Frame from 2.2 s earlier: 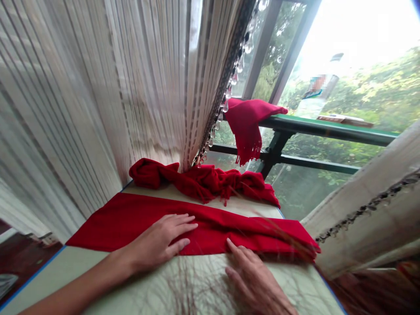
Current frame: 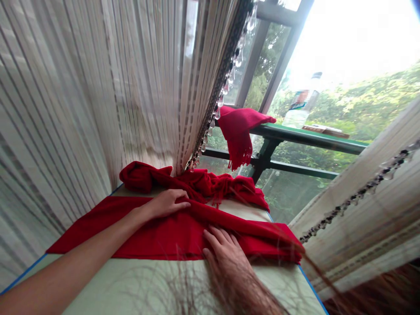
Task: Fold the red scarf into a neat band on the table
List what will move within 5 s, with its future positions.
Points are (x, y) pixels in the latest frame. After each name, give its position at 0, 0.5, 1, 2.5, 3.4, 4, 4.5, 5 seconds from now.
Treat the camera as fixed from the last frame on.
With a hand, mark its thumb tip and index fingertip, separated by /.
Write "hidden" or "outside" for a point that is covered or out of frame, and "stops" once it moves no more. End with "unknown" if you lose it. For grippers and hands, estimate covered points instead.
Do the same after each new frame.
left hand: (190, 204)/(187, 204) (168, 253)/(174, 242) (151, 250)/(157, 251) (147, 251)/(151, 255) (166, 257)/(167, 254) (190, 259)/(191, 263) (187, 257)/(192, 257) (169, 223)/(175, 213)
right hand: (207, 250)/(203, 232) (198, 258)/(195, 243) (197, 250)/(194, 254) (173, 289)/(175, 260) (202, 290)/(200, 267) (204, 297)/(200, 265) (224, 267)/(210, 258) (201, 269)/(192, 243)

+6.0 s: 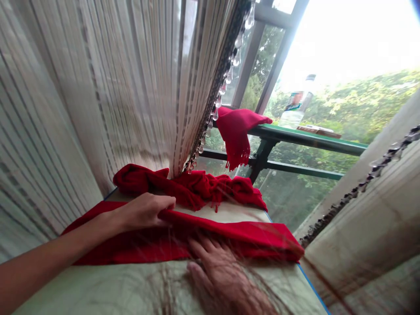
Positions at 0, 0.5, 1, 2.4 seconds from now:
red scarf: (180, 229) (177, 241) (179, 242) (172, 244)
left hand: (173, 222)/(167, 214) (156, 243)/(166, 244) (154, 249)/(177, 246) (123, 230)/(131, 230)

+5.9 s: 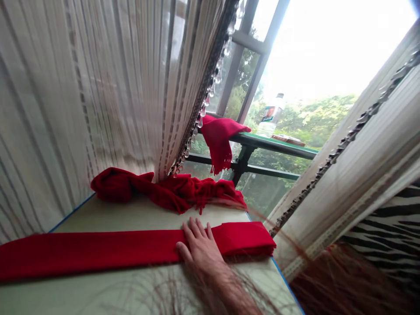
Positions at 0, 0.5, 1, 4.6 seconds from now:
red scarf: hidden hidden (132, 252) (155, 243)
right hand: (176, 243)/(182, 223) (184, 244)/(187, 227) (191, 253)/(182, 240) (240, 232)/(236, 219)

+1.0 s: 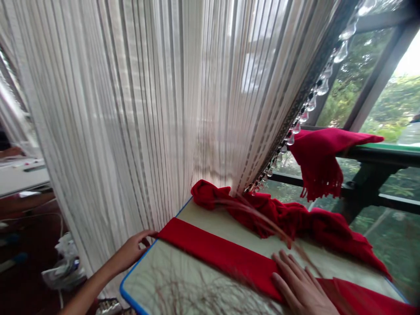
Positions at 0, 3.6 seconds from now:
red scarf: (223, 254) (241, 255)
right hand: (282, 288)/(268, 266) (386, 305)/(367, 278)

